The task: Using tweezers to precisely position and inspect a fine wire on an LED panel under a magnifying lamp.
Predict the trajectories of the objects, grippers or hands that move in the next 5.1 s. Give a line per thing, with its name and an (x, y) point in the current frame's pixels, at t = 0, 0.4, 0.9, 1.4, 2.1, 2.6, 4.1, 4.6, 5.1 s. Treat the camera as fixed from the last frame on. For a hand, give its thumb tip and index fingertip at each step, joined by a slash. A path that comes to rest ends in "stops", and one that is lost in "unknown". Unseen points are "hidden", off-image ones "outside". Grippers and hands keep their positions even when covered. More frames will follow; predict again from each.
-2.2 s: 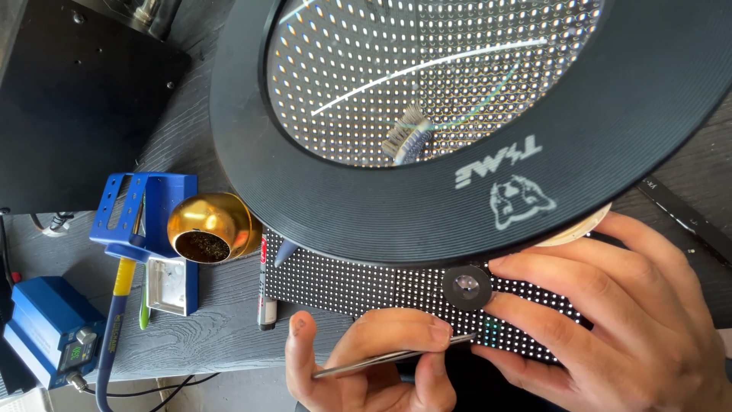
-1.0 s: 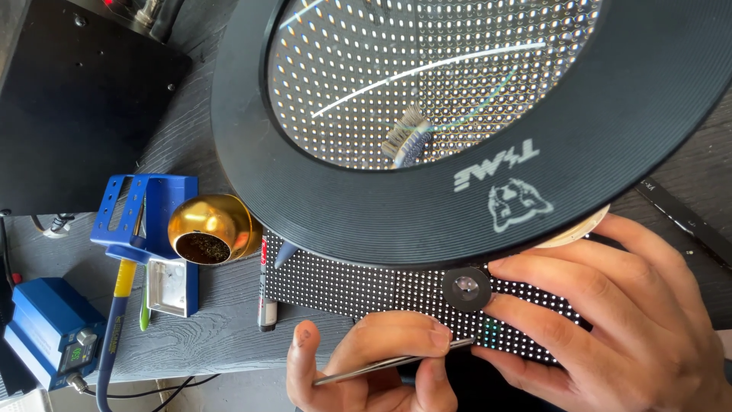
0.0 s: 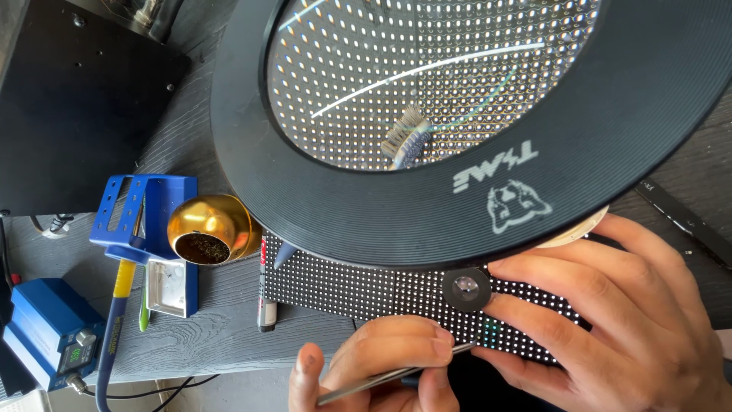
silver metal tweezers: (391, 375) (405, 388) (416, 399) (433, 403) (479, 357) (479, 358) outside outside outside
left hand: (431, 368)/(291, 355) (452, 379)/(347, 382) (456, 378)/(452, 366) (462, 380)/(462, 369) (461, 382)/(461, 372) (466, 379)/(460, 375) outside unknown
right hand: (472, 336)/(481, 286) (481, 338)/(489, 289) (482, 332)/(497, 295) (487, 335)/(501, 298) stops

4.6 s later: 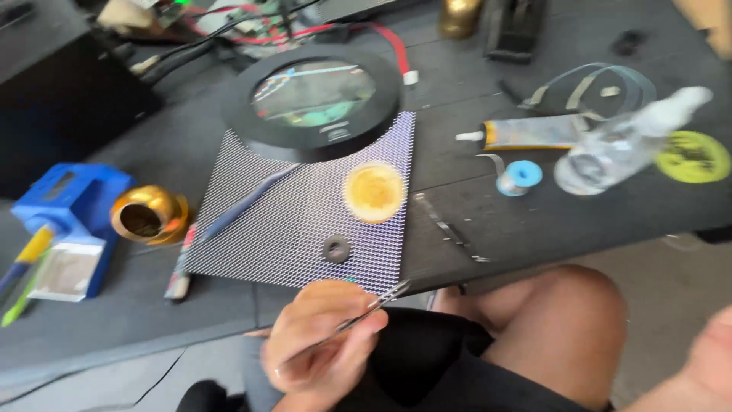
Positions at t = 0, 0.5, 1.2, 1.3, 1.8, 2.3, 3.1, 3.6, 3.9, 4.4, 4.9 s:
silver metal tweezers: (349, 323) (340, 296) (332, 273) (333, 273) (338, 271) (339, 280) stops
left hand: (382, 320)/(336, 323) (314, 294)/(289, 289) (334, 285)/(332, 275) (334, 279)/(334, 277) (334, 276)/(339, 277) (339, 283)/(342, 287) stops

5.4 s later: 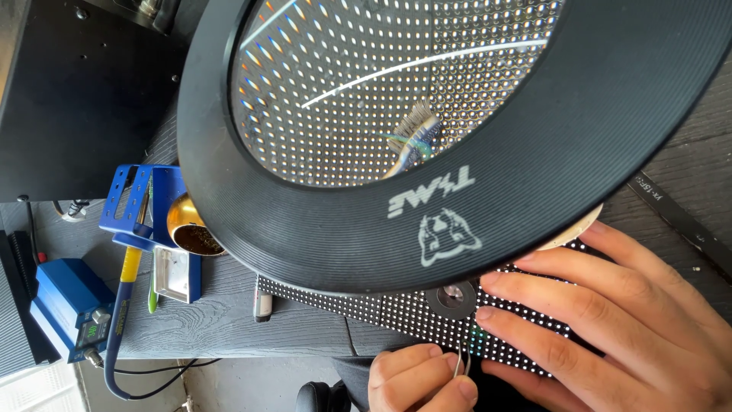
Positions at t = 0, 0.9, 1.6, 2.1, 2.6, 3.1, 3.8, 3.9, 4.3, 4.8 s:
silver metal tweezers: (462, 366) (462, 366) (459, 368) (460, 365) (481, 391) (443, 411) (348, 403) (350, 400) (353, 395) (357, 396)
left hand: (464, 375)/(467, 383) (465, 374)/(467, 384) (462, 378)/(464, 385) (460, 376)/(463, 382) (480, 391)/(482, 406) outside (379, 402)/(296, 407) (376, 400)/(310, 408) (376, 391)/(324, 405) (381, 390)/(332, 404)
right hand: (493, 362)/(482, 312) (490, 365)/(484, 315) (489, 365)/(484, 314) (488, 362)/(482, 314) (477, 378)/(464, 333) (491, 392)/(472, 380) (444, 384)/(444, 327) (441, 378)/(444, 326) (442, 372)/(446, 321) (445, 372)/(448, 321)

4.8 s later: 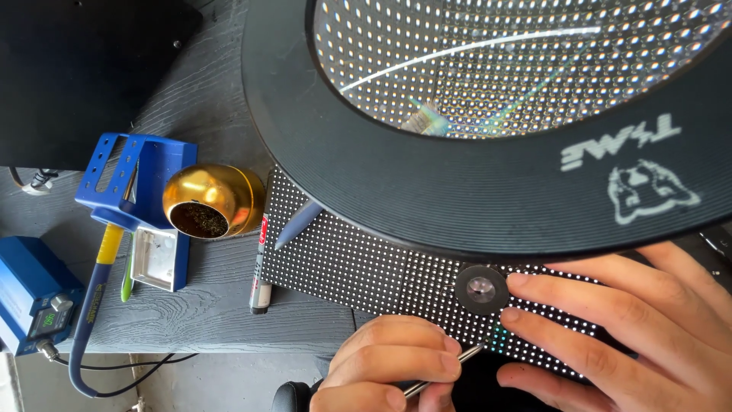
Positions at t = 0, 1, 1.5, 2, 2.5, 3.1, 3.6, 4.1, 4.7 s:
silver metal tweezers: (417, 388) (426, 401) (422, 403) stops
left hand: (443, 382)/(391, 397) (454, 380)/(459, 376) (453, 387)/(454, 390) (453, 402)/outside (456, 401)/outside (458, 398)/outside (458, 400)/outside (456, 398)/(459, 392) (449, 405)/outside

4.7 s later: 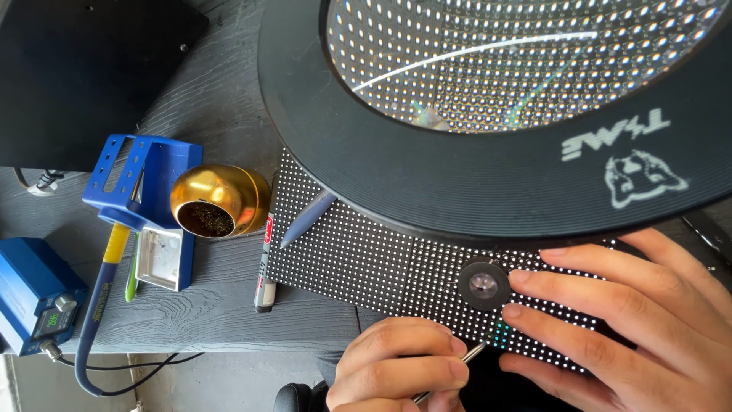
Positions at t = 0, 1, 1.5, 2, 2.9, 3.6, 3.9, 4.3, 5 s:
silver metal tweezers: (424, 395) (426, 398) (427, 397) (428, 396) (432, 397) (436, 400) (432, 399) (433, 399) (441, 403)
left hand: (453, 391)/(433, 408) (453, 391)/outside (452, 395)/(417, 410) (455, 393)/(430, 407) (458, 389)/(430, 408) (466, 394)/(448, 405) (461, 397)/(435, 410) (455, 394)/outside (473, 384)/(474, 370)

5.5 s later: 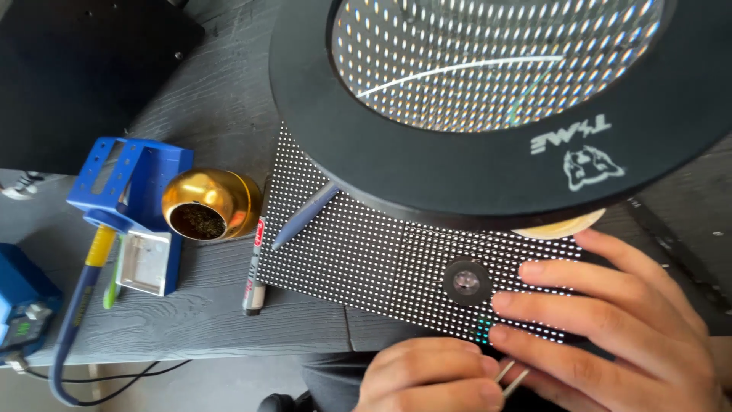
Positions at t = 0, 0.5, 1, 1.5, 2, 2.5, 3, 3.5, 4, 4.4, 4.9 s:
silver metal tweezers: (503, 385) (364, 379) (418, 352) (432, 343) (425, 336) (420, 332) (416, 331) stops
left hand: (476, 410)/(491, 384) (368, 404)/(328, 409) (398, 367)/(412, 355) (405, 350)/(425, 340) (401, 352)/(420, 335) (402, 348)/(415, 330) (395, 351)/(412, 333) (394, 344)/(406, 327) (397, 345)/(406, 329) (401, 344)/(410, 328) (397, 348)/(408, 332)
right hand: (515, 362)/(491, 334) (522, 395)/outside (444, 348)/(456, 316) (444, 333)/(450, 312) (442, 331)/(447, 308) stops

